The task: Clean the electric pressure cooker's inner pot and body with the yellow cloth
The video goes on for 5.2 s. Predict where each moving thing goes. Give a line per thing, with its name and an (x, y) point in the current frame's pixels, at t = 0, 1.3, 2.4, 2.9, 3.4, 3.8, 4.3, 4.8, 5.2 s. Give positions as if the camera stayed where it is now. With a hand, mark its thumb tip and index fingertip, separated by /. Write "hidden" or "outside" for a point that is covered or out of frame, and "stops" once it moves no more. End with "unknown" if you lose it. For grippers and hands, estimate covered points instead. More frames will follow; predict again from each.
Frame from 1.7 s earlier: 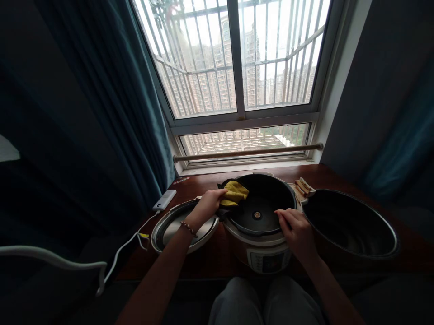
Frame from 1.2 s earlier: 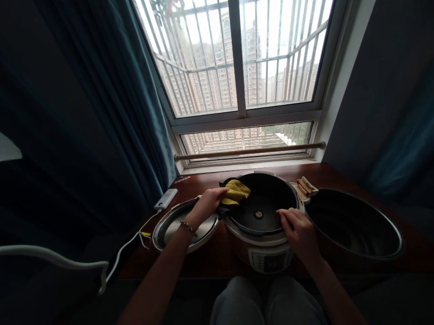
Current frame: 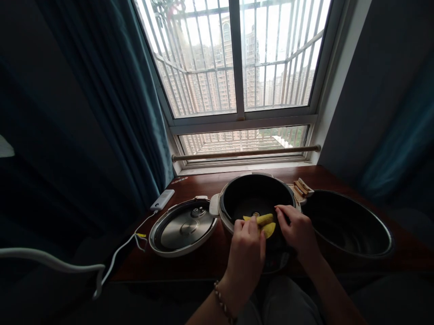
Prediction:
yellow cleaning cloth: (261, 224) (272, 194) (270, 196) (277, 216) (275, 212) (272, 204) (274, 193) (296, 217) (292, 231)
red and white pressure cooker body: (256, 221) (256, 221) (256, 221) (256, 221) (255, 224) (255, 218) (258, 206) (257, 210) (257, 210)
left hand: (261, 232)/(262, 220) (225, 209)/(220, 197) (225, 210)/(219, 198) (225, 209)/(220, 198) (234, 233)/(209, 212) (238, 229)/(210, 204) (237, 218)/(213, 197) (221, 228)/(218, 219) (227, 232)/(226, 225)
right hand: (277, 211)/(271, 210) (276, 195)/(278, 196) (275, 189)/(274, 192) (270, 224)/(270, 230) (277, 238)/(270, 227) (273, 231)/(268, 221) (268, 215)/(265, 207) (299, 232)/(298, 223) (294, 240)/(288, 234)

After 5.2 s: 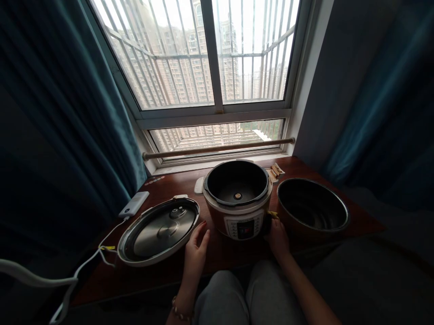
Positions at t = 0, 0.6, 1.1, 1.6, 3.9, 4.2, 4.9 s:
dark nonstick inner pot: (313, 208) (313, 208) (313, 208) (313, 208) (341, 177) (295, 140) (237, 168)
left hand: (209, 230)/(207, 222) (198, 201)/(199, 194) (196, 204)/(195, 196) (195, 202)/(194, 195) (290, 189)/(299, 169) (204, 153)/(230, 136) (168, 172)/(191, 161)
right hand: (273, 227)/(268, 222) (283, 175)/(282, 172) (275, 170)/(276, 171) (273, 174)/(278, 168) unknown

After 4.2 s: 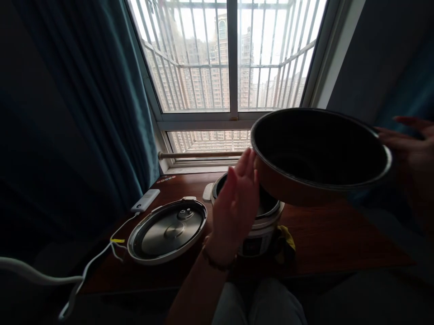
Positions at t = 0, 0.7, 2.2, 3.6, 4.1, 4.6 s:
dark nonstick inner pot: (319, 155) (250, 176) (248, 191) stops
left hand: (228, 162)/(253, 146) (187, 175)/(208, 166) (202, 203)/(213, 190) (199, 201)/(198, 196) (199, 201)/(203, 194) (205, 241)/(202, 226)
right hand: (383, 142)/(390, 128) (284, 160)/(292, 153) (273, 182)/(278, 171) (286, 182)/(287, 175) (286, 184)/(285, 178) (288, 231)/(291, 220)

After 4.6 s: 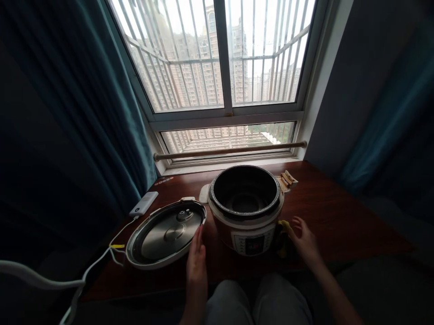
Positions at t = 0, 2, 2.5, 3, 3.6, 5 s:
yellow cleaning cloth: (285, 235) (302, 218) stops
pressure cooker lid: (166, 235) (165, 235) (155, 253) (197, 219) (239, 184) (250, 190)
right hand: (289, 226)/(291, 214) (188, 245)/(192, 245) (194, 268)/(194, 266) (245, 276)/(236, 274) (280, 166)/(276, 152) (282, 177)/(276, 170)

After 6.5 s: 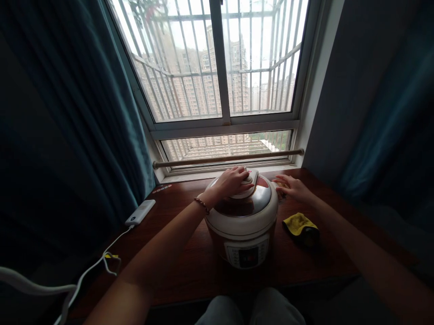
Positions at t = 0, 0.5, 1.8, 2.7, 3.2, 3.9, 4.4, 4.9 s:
yellow cleaning cloth: (301, 228) (301, 228) (301, 228) (311, 221) (312, 239) (314, 243) (333, 248) (301, 261)
right hand: (276, 188)/(274, 176) (287, 180)/(279, 177) (277, 184)/(270, 178) (333, 217)/(329, 218) (297, 238)/(301, 227) (310, 227)/(307, 226) (310, 240)/(316, 230) (275, 183)/(278, 196)

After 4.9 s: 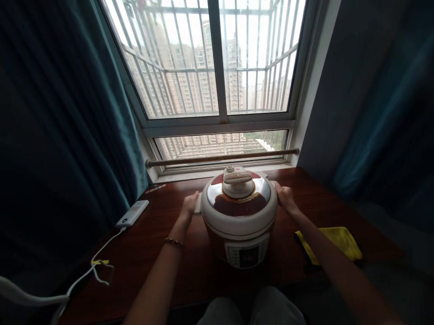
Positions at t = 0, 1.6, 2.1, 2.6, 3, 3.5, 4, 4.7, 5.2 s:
red and white pressure cooker body: (240, 238) (282, 214) stops
pressure cooker lid: (239, 199) (287, 187) stops
left hand: (200, 192)/(201, 198) (241, 189)/(248, 190) (179, 257)/(185, 249) (183, 279)/(183, 261) (185, 281)/(185, 263) (205, 233)/(213, 225) (214, 233)/(221, 229) (210, 230)/(221, 237) (216, 233)/(222, 236)

